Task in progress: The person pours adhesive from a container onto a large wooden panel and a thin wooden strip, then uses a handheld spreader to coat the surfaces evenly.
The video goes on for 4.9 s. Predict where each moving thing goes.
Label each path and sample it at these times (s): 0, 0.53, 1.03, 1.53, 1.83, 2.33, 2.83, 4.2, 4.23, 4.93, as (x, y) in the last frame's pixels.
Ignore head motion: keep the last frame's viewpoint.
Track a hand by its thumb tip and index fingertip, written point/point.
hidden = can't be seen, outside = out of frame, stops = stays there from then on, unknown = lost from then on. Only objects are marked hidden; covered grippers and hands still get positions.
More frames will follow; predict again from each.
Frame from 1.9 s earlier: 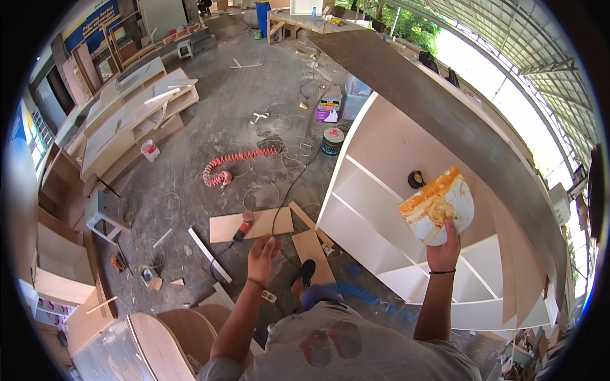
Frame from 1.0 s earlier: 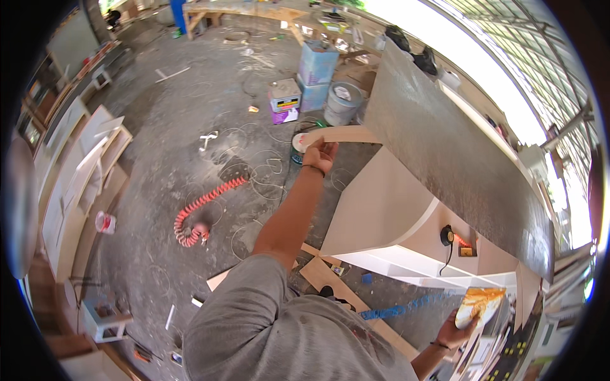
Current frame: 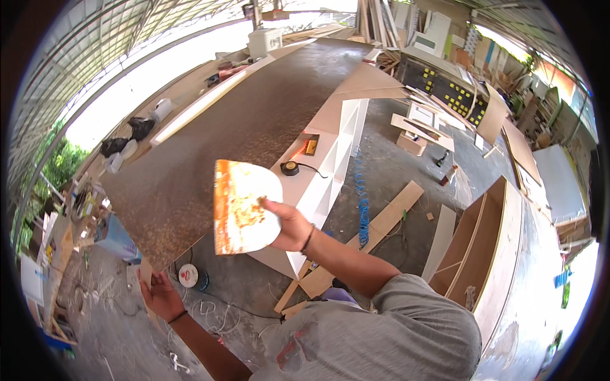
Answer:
white glue-stained spreader: (246, 207) (214, 147) (220, 202) (239, 237) (232, 245) (171, 334) (237, 250) (553, 239) (558, 246) (514, 348)
long thin laminate strip: (147, 273) (150, 229) (184, 347) (240, 332) (223, 321) (196, 246) (184, 307) (459, 284) (465, 287) (473, 293)
large dark laminate sheet: (243, 129) (174, 140) (232, 135) (232, 135) (232, 135) (232, 135) (232, 135) (232, 135) (232, 135) hidden
left hand: (142, 287)/(139, 269) (102, 344)/(97, 330) unknown
right hand: (268, 200)/(242, 197) (242, 140)/(217, 137) (239, 193)/(221, 189) (255, 233)/(242, 230) (246, 241)/(233, 241) (190, 333)/(181, 333) (263, 249)/(234, 240) (559, 251)/(558, 240) (563, 255)/(563, 244) (514, 353)/(514, 352)

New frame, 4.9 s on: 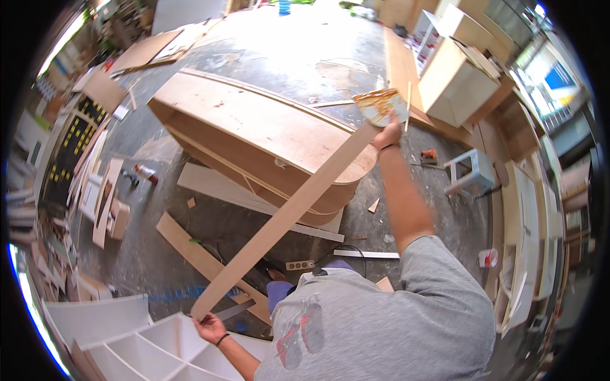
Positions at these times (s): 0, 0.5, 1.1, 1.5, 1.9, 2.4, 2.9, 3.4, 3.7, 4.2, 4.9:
white glue-stained spreader: (381, 107) (298, 166) (323, 142) (339, 150) (367, 165) (361, 201) (367, 201) (377, 178) (342, 195) (291, 174) (272, 180)
long thin laminate strip: (294, 210) (227, 196) (186, 126) (177, 105) (181, 99) (183, 116) (198, 107) (208, 114) (214, 111) (227, 132) (218, 116)
left hand: (192, 319)/(194, 314) (86, 238)/(89, 231) (89, 133)/(92, 129) (126, 89)/(122, 87) (156, 85)/(151, 86) (174, 112)/(175, 121) (180, 96)/(174, 108) (187, 100)/(182, 107) (195, 105)/(196, 105) (180, 104)/(185, 103) (192, 77)/(201, 79)
right hand: (392, 108)/(386, 103) (306, 168)/(303, 164) (325, 142)/(324, 139) (343, 151)/(341, 148) (370, 170)/(370, 167) (367, 199)/(363, 195) (372, 198)/(369, 196) (384, 177)/(378, 177) (347, 198)/(342, 197) (294, 180)/(293, 176) (271, 188)/(277, 180)

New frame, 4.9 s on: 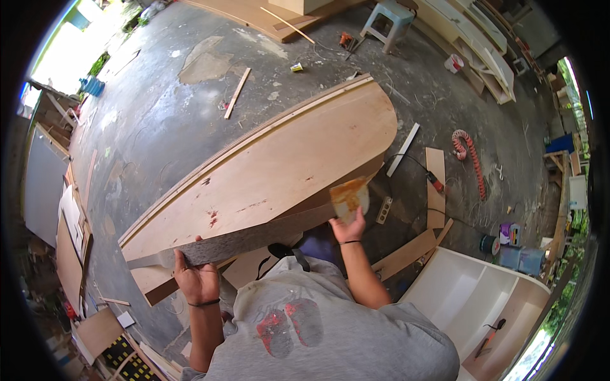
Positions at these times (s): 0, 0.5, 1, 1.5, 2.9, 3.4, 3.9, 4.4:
white glue-stained spreader: (350, 199) (423, 134) (343, 138) (334, 164) (181, 305) (182, 305) (181, 309) (184, 284)
long thin laminate strip: (267, 233) (242, 242) (228, 236) (242, 206) (138, 292) stops
paper-wrapped adhesive bottle: hidden hidden hidden hidden (212, 328) (211, 332) (171, 360) (129, 325)
left hand: (174, 251)/(182, 238) (164, 273)/(166, 266) (159, 278)/(159, 275) (167, 264)/(171, 263) (227, 314)/(241, 326) (227, 323)/(229, 331) (185, 360)/(182, 363) (122, 337)/(112, 323)
right hand: (361, 205)/(350, 194) (437, 145)/(430, 131) (357, 140)/(351, 132) (346, 163)/(337, 158) (179, 313)/(179, 296) (182, 314)/(183, 300) (185, 318)/(182, 302) (194, 292)/(187, 275)

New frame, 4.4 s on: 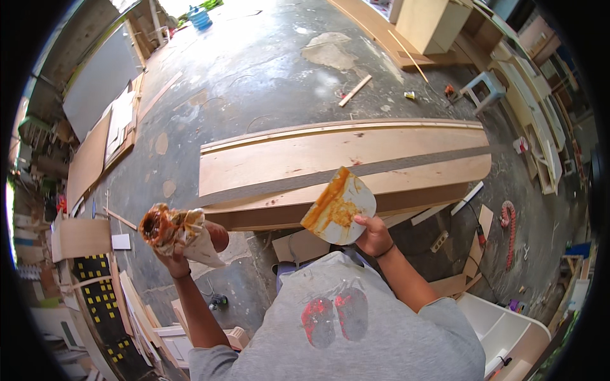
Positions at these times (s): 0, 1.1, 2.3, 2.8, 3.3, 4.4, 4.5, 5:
white glue-stained spreader: (339, 207) (356, 213) (352, 190) (391, 153) (441, 169) (507, 268) (506, 274) (498, 244)
paper-wrapped adhesive bottle: (185, 235) (316, 168) (323, 147) (295, 144) (263, 128) (242, 149) (248, 151) (248, 151)
left hand: (174, 244)/(161, 221) (294, 190)/(288, 162) (295, 173)/(294, 145) (298, 163)/(292, 140) (265, 134)/(266, 110) (240, 156)/(213, 153) (247, 170)/(218, 174) (422, 180)/(419, 159)
right hand: (357, 217)/(346, 199) (367, 217)/(356, 200) (358, 199)/(354, 180) (401, 175)/(403, 156) (460, 195)/(454, 168) (508, 306)/(520, 272) (508, 310)/(519, 276) (508, 264)/(506, 239)

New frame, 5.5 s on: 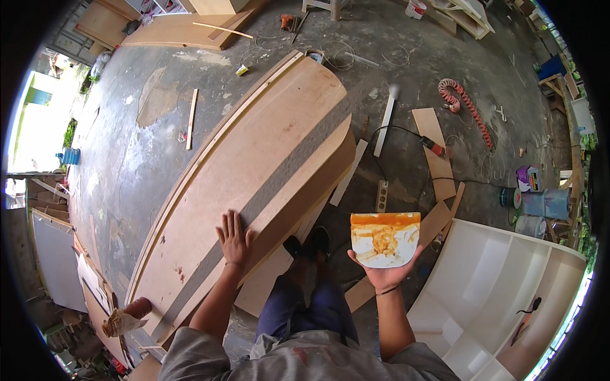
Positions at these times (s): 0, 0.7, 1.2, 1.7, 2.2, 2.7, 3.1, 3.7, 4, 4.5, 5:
white glue-stained spreader: (385, 239) (384, 201) (386, 187) (337, 163) (348, 154) (350, 143) (352, 141) (351, 141) (350, 142) (350, 143) (368, 148)
long thin laminate strip: (259, 202) (278, 207) (288, 201) (281, 204) (282, 206) (286, 202) stops
left hand: (251, 231)/(234, 213) (241, 259)/(222, 243) (300, 208)/(295, 186) (311, 191)/(301, 171) stops
right hand: (425, 246)/(392, 218) (426, 212)/(393, 180) (426, 195)/(394, 166) (331, 193)/(331, 162) (341, 184)/(340, 155) (345, 170)/(343, 144) (348, 169)/(345, 142) (345, 168)/(343, 142) (344, 168)/(342, 142) (343, 169)/(341, 143) (360, 174)/(360, 150)

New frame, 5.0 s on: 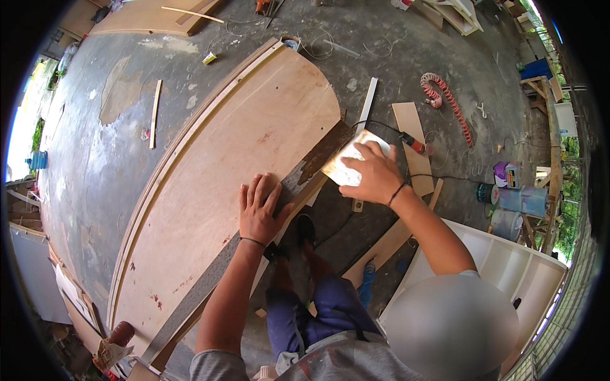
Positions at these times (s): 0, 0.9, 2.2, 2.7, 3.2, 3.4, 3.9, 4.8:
white glue-stained spreader: (356, 159) (321, 191) (305, 205) (293, 210) (287, 204) (292, 207) (324, 218) (288, 222)
long thin laminate strip: (260, 215) (247, 233) (244, 238) (243, 240) (243, 239) (242, 239) (245, 237) (245, 234)
left hand: (290, 206)/(279, 186) (274, 226)/(264, 209) (275, 228)/(260, 207) (261, 242)/(251, 225) (261, 242)/(252, 225) (261, 242)/(251, 225) (266, 235)/(256, 219) (257, 244)/(248, 233)
right hand: (347, 190)/(346, 161) (311, 222)/(309, 191) (298, 236)/(297, 205) (287, 243)/(285, 214) (282, 237)/(279, 209) (283, 238)/(282, 209) (313, 246)/(315, 217) (280, 251)/(277, 223)

